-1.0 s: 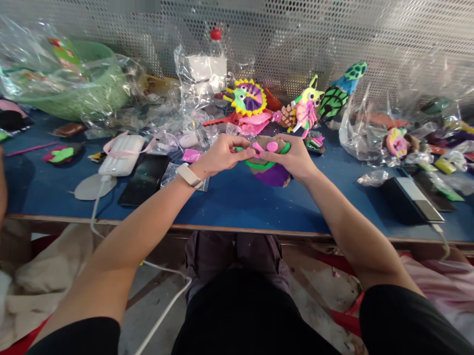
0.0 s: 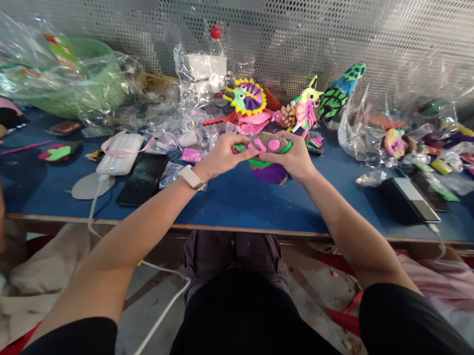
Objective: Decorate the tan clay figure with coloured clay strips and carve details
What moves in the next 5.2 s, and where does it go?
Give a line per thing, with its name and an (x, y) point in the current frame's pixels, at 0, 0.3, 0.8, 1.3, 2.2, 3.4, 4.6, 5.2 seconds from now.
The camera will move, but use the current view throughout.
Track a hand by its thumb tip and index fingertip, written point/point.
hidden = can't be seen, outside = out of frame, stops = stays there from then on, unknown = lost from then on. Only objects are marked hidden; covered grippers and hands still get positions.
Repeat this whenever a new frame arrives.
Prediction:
tan clay figure with purple and green strips: (267, 159) (263, 155) (260, 154) (268, 169) (247, 183) stops
left hand: (266, 152)/(258, 153) (264, 151)/(254, 149) (249, 132)/(249, 145) (262, 171)/(249, 173) (238, 176)/(227, 179) (233, 174)/(227, 179) (254, 159)/(265, 140) (266, 148)/(257, 155)
right hand: (255, 158)/(268, 145) (258, 152)/(267, 144) (260, 161)/(267, 146) (276, 172)/(267, 153) (267, 164)/(258, 162) (251, 172)/(245, 174) (252, 160)/(244, 153) (257, 150)/(253, 149)

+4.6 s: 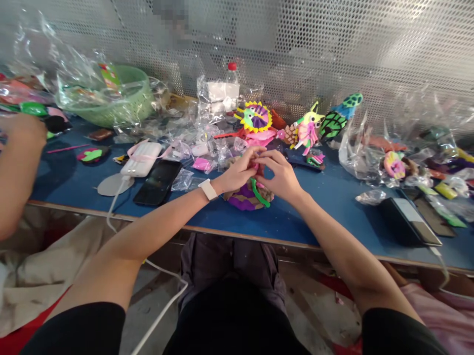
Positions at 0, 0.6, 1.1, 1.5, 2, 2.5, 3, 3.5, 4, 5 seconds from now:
pink clay strip: (256, 160) (264, 162) (265, 163) (264, 165) (265, 166) (263, 162) (262, 164) (264, 161) (260, 165) (264, 159)
left hand: (258, 170)/(269, 154) (268, 161)/(261, 167) (270, 163)/(262, 170) (268, 161)/(259, 173) (268, 165)/(264, 170) (270, 166)/(263, 170) (271, 167)/(264, 169) (268, 164)/(259, 173) (271, 167)/(263, 169) unknown
right hand: (256, 172)/(250, 165) (261, 163)/(257, 162) (261, 164)/(255, 160) (259, 166)/(255, 161) (261, 167)/(255, 161) (260, 168)/(257, 158) (262, 166)/(257, 161) (261, 164)/(257, 159) (264, 163)/(255, 162) (263, 161)/(260, 159)

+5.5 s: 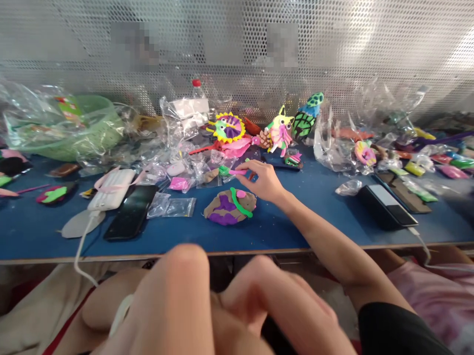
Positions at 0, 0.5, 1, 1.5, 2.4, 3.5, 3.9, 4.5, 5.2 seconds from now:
pink clay strip: (238, 173) (253, 169) (242, 165) (243, 168) (244, 168) (245, 167) (245, 165) (241, 171) (245, 166)
right hand: (236, 176)/(234, 173) (239, 169)/(238, 164) (234, 171)/(238, 175) (239, 166)/(243, 181) (240, 171)/(240, 168) (241, 168)/(241, 167) (242, 167)/(240, 166) (241, 169)/(240, 169) (242, 166)/(242, 166)

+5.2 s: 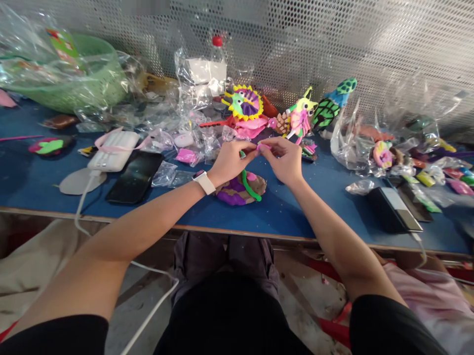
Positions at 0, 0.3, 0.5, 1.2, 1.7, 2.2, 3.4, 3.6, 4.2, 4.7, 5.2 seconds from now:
pink clay strip: (259, 147) (257, 147) (257, 149) (258, 148) (257, 148) (260, 147) (258, 159) (258, 159) (258, 158) (257, 151) (255, 155)
left hand: (257, 152)/(260, 153) (265, 152)/(257, 154) (266, 155)/(258, 155) (268, 152)/(257, 156) (270, 147)/(256, 159) (264, 144)/(259, 150) (260, 163)/(261, 163) (259, 164)/(262, 163) (261, 163)/(261, 162) (265, 156)/(258, 152) (260, 151)/(255, 151)
right hand: (258, 146)/(257, 146) (257, 147)/(255, 145) (257, 147)/(255, 146) (256, 147)/(254, 145) (253, 155)/(257, 143) (261, 149)/(261, 145) (253, 152)/(254, 150) (254, 153)/(256, 149) (256, 151)/(256, 149) (261, 153)/(259, 147) (253, 159)/(257, 149)

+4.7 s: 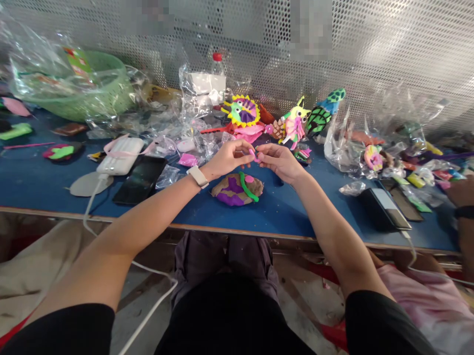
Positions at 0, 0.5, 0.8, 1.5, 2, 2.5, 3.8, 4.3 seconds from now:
tan clay figure with purple and green strips: (238, 189) (238, 189) (238, 189) (238, 189) (238, 189) (238, 189) (248, 189) (248, 190)
pink clay strip: (254, 155) (252, 158) (252, 163) (255, 181) (256, 188) stops
left hand: (261, 160)/(255, 155) (257, 155)/(253, 155) (259, 158)/(253, 156) (247, 177)/(249, 179) (253, 188)/(257, 188) (256, 190)/(258, 191) stops
right hand: (257, 157)/(256, 151) (250, 162)/(254, 153) (249, 161)/(252, 155) (253, 180)/(261, 179) (254, 184)/(257, 182) (256, 185)/(256, 185) (260, 187)/(260, 185) (260, 192)/(259, 193)

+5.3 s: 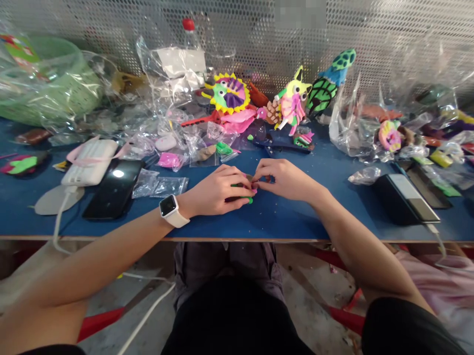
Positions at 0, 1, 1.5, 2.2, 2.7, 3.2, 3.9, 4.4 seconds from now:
tan clay figure with purple and green strips: (238, 190) (242, 191) (238, 192) (235, 194) (235, 194) (236, 195) (238, 192) (240, 175)
pink clay strip: (254, 186) (254, 188) (251, 189) (251, 190) (252, 189) (254, 189) (250, 193) (250, 177)
left hand: (247, 200)/(256, 199) (252, 213)/(257, 199) (247, 203)/(248, 195) (245, 202)/(251, 195) (245, 201)/(250, 195) (247, 207)/(258, 198) (240, 210)/(254, 166) (241, 196)/(252, 157)
right hand: (254, 184)/(251, 187) (265, 185)/(257, 190) (259, 190)/(255, 196) (258, 188)/(248, 192) (260, 185)/(249, 190) (262, 178)/(250, 182) (247, 182)/(256, 184) (235, 185)/(247, 176)

